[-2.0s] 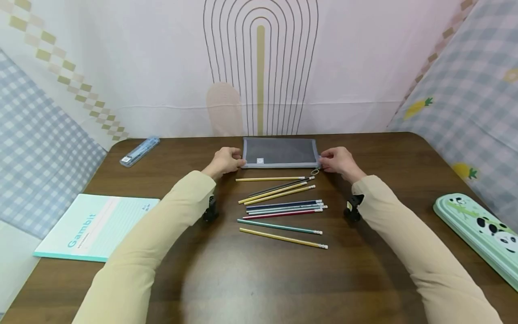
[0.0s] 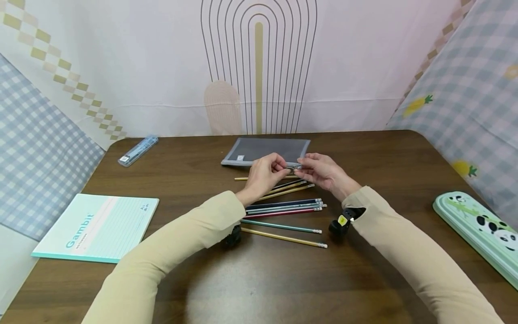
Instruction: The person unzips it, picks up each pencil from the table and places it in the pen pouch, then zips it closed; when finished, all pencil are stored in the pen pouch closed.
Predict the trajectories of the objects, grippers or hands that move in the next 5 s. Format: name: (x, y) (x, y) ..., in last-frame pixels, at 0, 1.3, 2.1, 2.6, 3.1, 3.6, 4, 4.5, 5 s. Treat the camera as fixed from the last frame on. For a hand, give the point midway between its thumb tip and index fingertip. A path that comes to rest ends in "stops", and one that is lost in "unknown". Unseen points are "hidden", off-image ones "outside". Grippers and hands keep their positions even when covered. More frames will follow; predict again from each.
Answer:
gray mesh zipper pen pouch: (266, 150) (284, 148) (287, 147) (290, 147) (289, 143) (288, 147) (287, 148) (283, 151) (276, 150)
left hand: (289, 169) (249, 160) (238, 158) (236, 158) (238, 160) (236, 159) (245, 148) (245, 152) (245, 155)
right hand: (303, 158) (323, 155) (329, 154) (330, 154) (331, 153) (329, 154) (327, 154) (328, 153) (315, 160)

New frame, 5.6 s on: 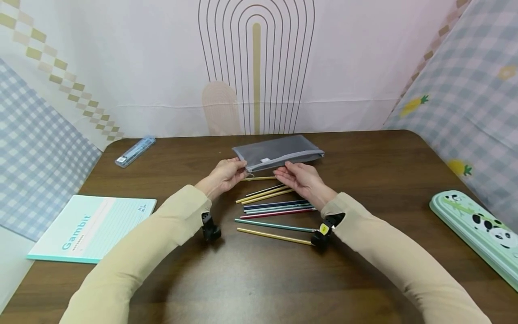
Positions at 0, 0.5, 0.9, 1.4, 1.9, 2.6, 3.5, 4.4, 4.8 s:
gray mesh zipper pen pouch: (278, 153) (281, 151) (276, 149) (252, 167) (240, 166) (233, 168) (231, 169) (233, 171) (236, 172)
yellow pencil: (264, 178) (264, 178) (264, 178) (264, 178) (264, 178) (269, 185) (273, 188) (277, 163) (255, 172)
left hand: (249, 160) (248, 148) (271, 154) (254, 152) (239, 152) (234, 155) (234, 157) (239, 159) (244, 162)
right hand: (285, 164) (284, 158) (274, 159) (268, 166) (280, 167) (283, 179) (289, 186) (279, 166) (257, 173)

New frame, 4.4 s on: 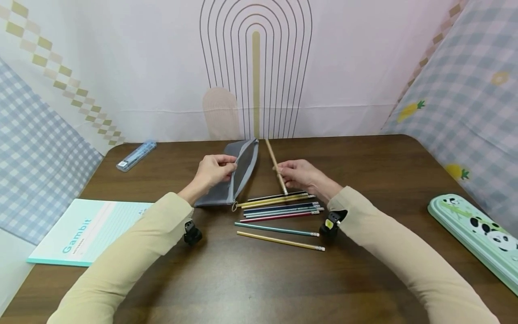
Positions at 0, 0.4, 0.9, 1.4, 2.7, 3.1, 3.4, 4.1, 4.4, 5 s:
yellow pencil: (276, 167) (255, 175) (247, 176) hidden hidden hidden hidden hidden hidden hidden
black pencil: (278, 195) (278, 195) (278, 195) (278, 195) (280, 195) (286, 187) (294, 173) (263, 180) (254, 180) (250, 181)
right hand: (278, 170) (257, 177) (250, 175) (278, 179) (291, 193) (294, 186) (300, 175) (263, 178) (255, 176) (257, 176)

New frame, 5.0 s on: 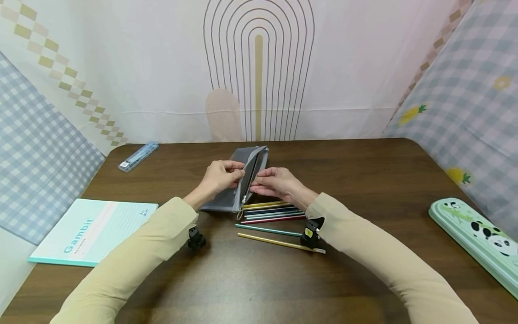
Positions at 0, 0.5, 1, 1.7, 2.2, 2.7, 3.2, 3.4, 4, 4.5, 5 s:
yellow pencil: (271, 203) (271, 203) (271, 203) (274, 205) (290, 188) (290, 179) (260, 182) (254, 180) hidden hidden hidden
right hand: (258, 178) (257, 178) (291, 192) (292, 205) (305, 193) (299, 186) (262, 187) (255, 184) (252, 184) (286, 194) (291, 205)

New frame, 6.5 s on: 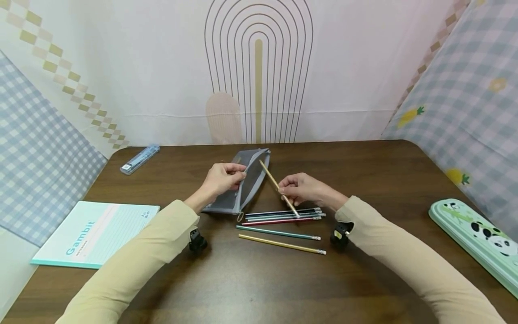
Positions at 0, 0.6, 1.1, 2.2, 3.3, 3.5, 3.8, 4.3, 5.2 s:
yellow pencil: (279, 189) (258, 181) (253, 184) hidden hidden hidden hidden hidden hidden
dark blue pencil: (282, 212) (282, 212) (282, 212) (283, 213) (297, 195) (294, 191) (278, 187) (258, 182) hidden
right hand: (281, 191) (258, 181) (255, 182) (292, 209) (304, 199) (298, 194) (279, 189) (259, 182) (273, 189)

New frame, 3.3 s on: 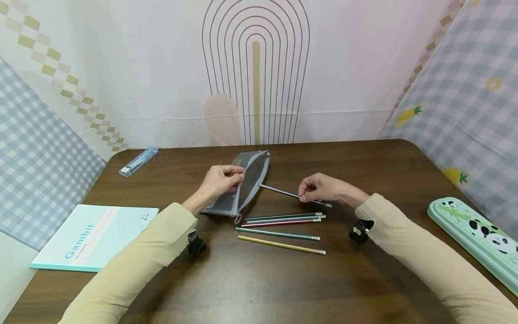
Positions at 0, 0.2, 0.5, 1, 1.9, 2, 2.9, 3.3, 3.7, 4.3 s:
dark blue pencil: (295, 195) (292, 192) (276, 188) (257, 183) hidden hidden hidden hidden hidden hidden
silver-blue pencil: (283, 216) (283, 216) (283, 216) (283, 216) (283, 216) (283, 216) (284, 217) (284, 217) (289, 206) (278, 190)
right hand: (302, 199) (296, 194) (277, 190) (257, 183) (272, 189) (279, 194) (290, 217) (292, 218) (295, 208) (280, 192)

